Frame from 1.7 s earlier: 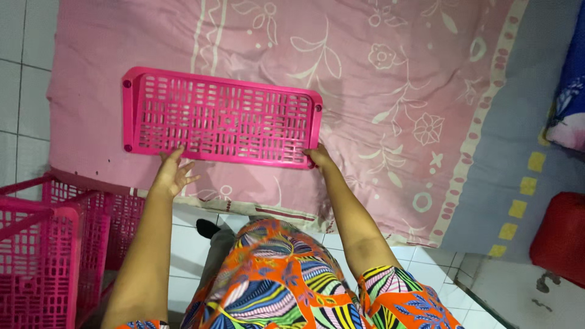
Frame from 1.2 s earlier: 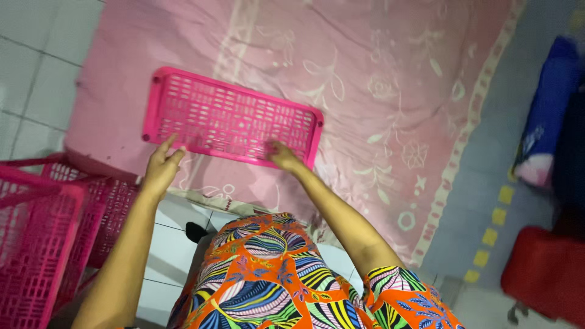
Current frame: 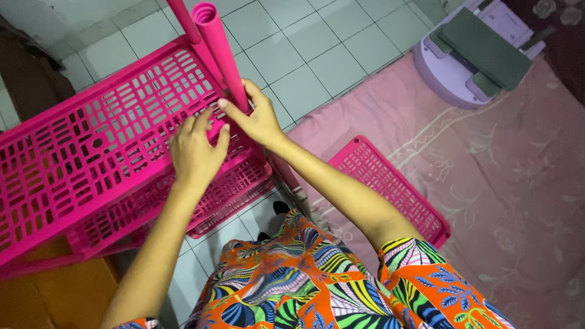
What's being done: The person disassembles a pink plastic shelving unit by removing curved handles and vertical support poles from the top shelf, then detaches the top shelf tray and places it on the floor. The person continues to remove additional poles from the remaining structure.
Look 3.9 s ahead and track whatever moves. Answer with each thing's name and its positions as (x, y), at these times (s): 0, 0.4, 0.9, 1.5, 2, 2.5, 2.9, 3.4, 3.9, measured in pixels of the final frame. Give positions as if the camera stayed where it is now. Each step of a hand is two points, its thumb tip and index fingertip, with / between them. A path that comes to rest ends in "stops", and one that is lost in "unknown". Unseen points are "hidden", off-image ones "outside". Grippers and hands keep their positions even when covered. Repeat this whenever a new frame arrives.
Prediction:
pink plastic support pole: (222, 58) (218, 94) (215, 126) (222, 130) (213, 137) (225, 150) (218, 97) (120, 122) (153, 74)
pink plastic support pole: (183, 18) (183, 18) (183, 18) (183, 18) (183, 18) (183, 18) (183, 18) (183, 18) (154, 49)
left hand: (226, 130)/(209, 110) (243, 143)/(226, 111) (248, 165)/(225, 130) (247, 169)/(228, 131) (241, 176)/(227, 148) (238, 180)/(232, 161) (242, 172)/(234, 155) (167, 152)/(108, 131) (205, 124)/(186, 106)
right hand: (223, 104)/(227, 82) (206, 122)/(209, 129) (221, 169)/(223, 162) (210, 158)/(220, 156) (200, 173)/(213, 166) (224, 195)/(238, 183) (197, 136)/(219, 148) (182, 105)/(204, 53) (153, 83)/(163, 94)

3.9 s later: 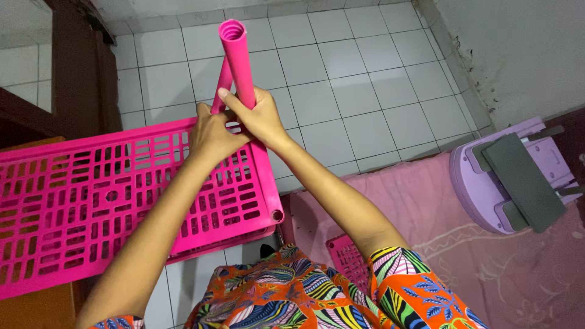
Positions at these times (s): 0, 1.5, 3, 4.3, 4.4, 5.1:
pink plastic support pole: (222, 87) (247, 72) outside outside outside outside
pink plastic support pole: (239, 66) (227, 81) outside outside outside outside
left hand: (253, 138)/(240, 119) (255, 141)/(230, 126) outside outside outside outside
right hand: (224, 93)/(228, 104) (217, 124)/(237, 126) outside outside outside outside

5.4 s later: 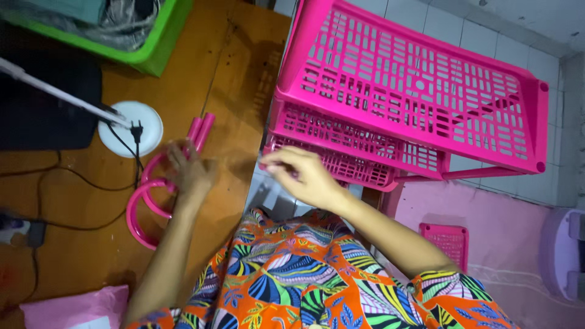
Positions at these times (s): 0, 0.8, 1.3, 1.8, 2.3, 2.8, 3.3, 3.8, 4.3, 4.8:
pink plastic support pole: (302, 44) (305, 40) (332, 44) (338, 58) (334, 62) (347, 23) outside outside outside outside
left hand: (212, 159)/(186, 137) (292, 101)/(290, 83) (312, 108)/(307, 88) (312, 115)/(309, 89) (308, 116)/(302, 90) (316, 102)/(312, 76) (302, 66)/(255, 30) (328, 48)/(316, 26) (325, 41)/(317, 27) (329, 43)/(320, 35)
right hand: (273, 171)/(266, 162) (295, 89)/(295, 58) (299, 78)/(317, 90) (303, 83)/(324, 94) (301, 72)/(306, 88) (304, 55)/(321, 83) (346, 33)/outside outside outside/(335, 5) outside/(336, 4)

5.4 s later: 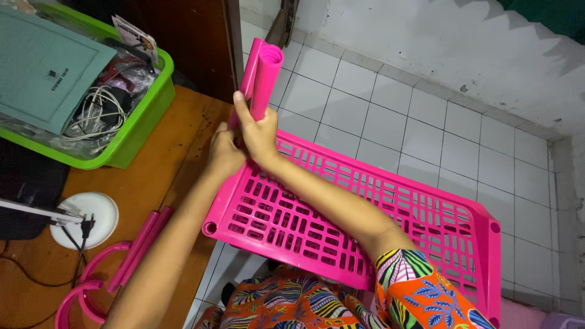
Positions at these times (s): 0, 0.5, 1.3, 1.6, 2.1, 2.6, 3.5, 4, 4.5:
pink plastic support pole: (248, 80) (248, 86) (171, 164) (141, 209) (117, 251) (125, 217) (125, 244) stops
pink plastic support pole: (265, 85) (275, 61) (186, 161) (150, 210) (133, 249) (137, 218) (141, 241) stops
left hand: (251, 145)/(245, 133) (257, 143)/(250, 135) (207, 225)/(175, 168) (169, 260)/(159, 226) (145, 283)/(119, 258) (148, 247)/(122, 226) (206, 219)/(188, 193) (237, 197)/(235, 179) (222, 212)/(216, 191)
right hand: (238, 97)/(243, 116) (245, 79)/(249, 101) (184, 167)/(180, 163) (161, 241)/(177, 204) (179, 257)/(181, 226) (190, 249)/(190, 226) (209, 235)/(198, 219) (252, 223)/(233, 191) (229, 223)/(199, 203)

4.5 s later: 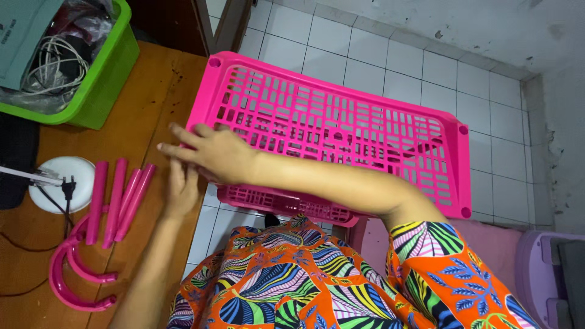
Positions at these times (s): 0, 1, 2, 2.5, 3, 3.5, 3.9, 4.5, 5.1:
pink perforated shelf tray: (338, 137) (338, 142) (337, 149) (318, 151) (324, 148) (326, 149) (328, 145) (324, 150) (273, 134)
left hand: (194, 162)/(185, 141) (199, 162)/(186, 149) (162, 178)/(173, 160) (204, 104)/(205, 94) (211, 99)/(222, 92) (223, 99)/(220, 97) (212, 107)/(219, 100) (316, 108)/(321, 85) (406, 110)/(388, 99)
right hand: (201, 169)/(164, 148) (199, 177)/(178, 160) (190, 193)/(141, 163) (217, 103)/(189, 84) (220, 101)/(203, 95) (227, 104)/(210, 91) (240, 108)/(204, 72) (399, 121)/(405, 94) (412, 129)/(391, 132)

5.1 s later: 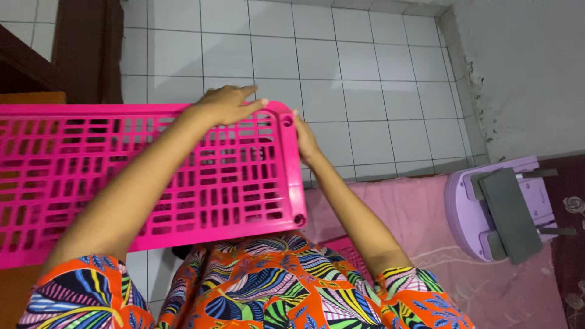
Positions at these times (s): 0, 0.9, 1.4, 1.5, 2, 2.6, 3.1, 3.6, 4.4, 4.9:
pink perforated shelf tray: (114, 174) (113, 176) (112, 169) (110, 167) (120, 154) (137, 153) (130, 140) (130, 107) (321, 124) (400, 209)
left hand: (267, 103)/(254, 89) (256, 117)/(245, 110) (259, 125)/(254, 90) (261, 157)/(256, 109) (248, 212)/(276, 168) (211, 211)/(233, 169) (130, 206)/(143, 164) (128, 165)/(145, 138) (305, 191)/(316, 156) (362, 234)/(385, 221)
right hand: (296, 112)/(278, 119) (272, 135)/(261, 117) (274, 148)/(276, 129) (278, 158)/(268, 154) (289, 199)/(266, 192) (316, 178)/(289, 182) (277, 163)/(271, 130) (291, 137)/(288, 109) (413, 235)/(399, 222) (446, 322)/(437, 305)

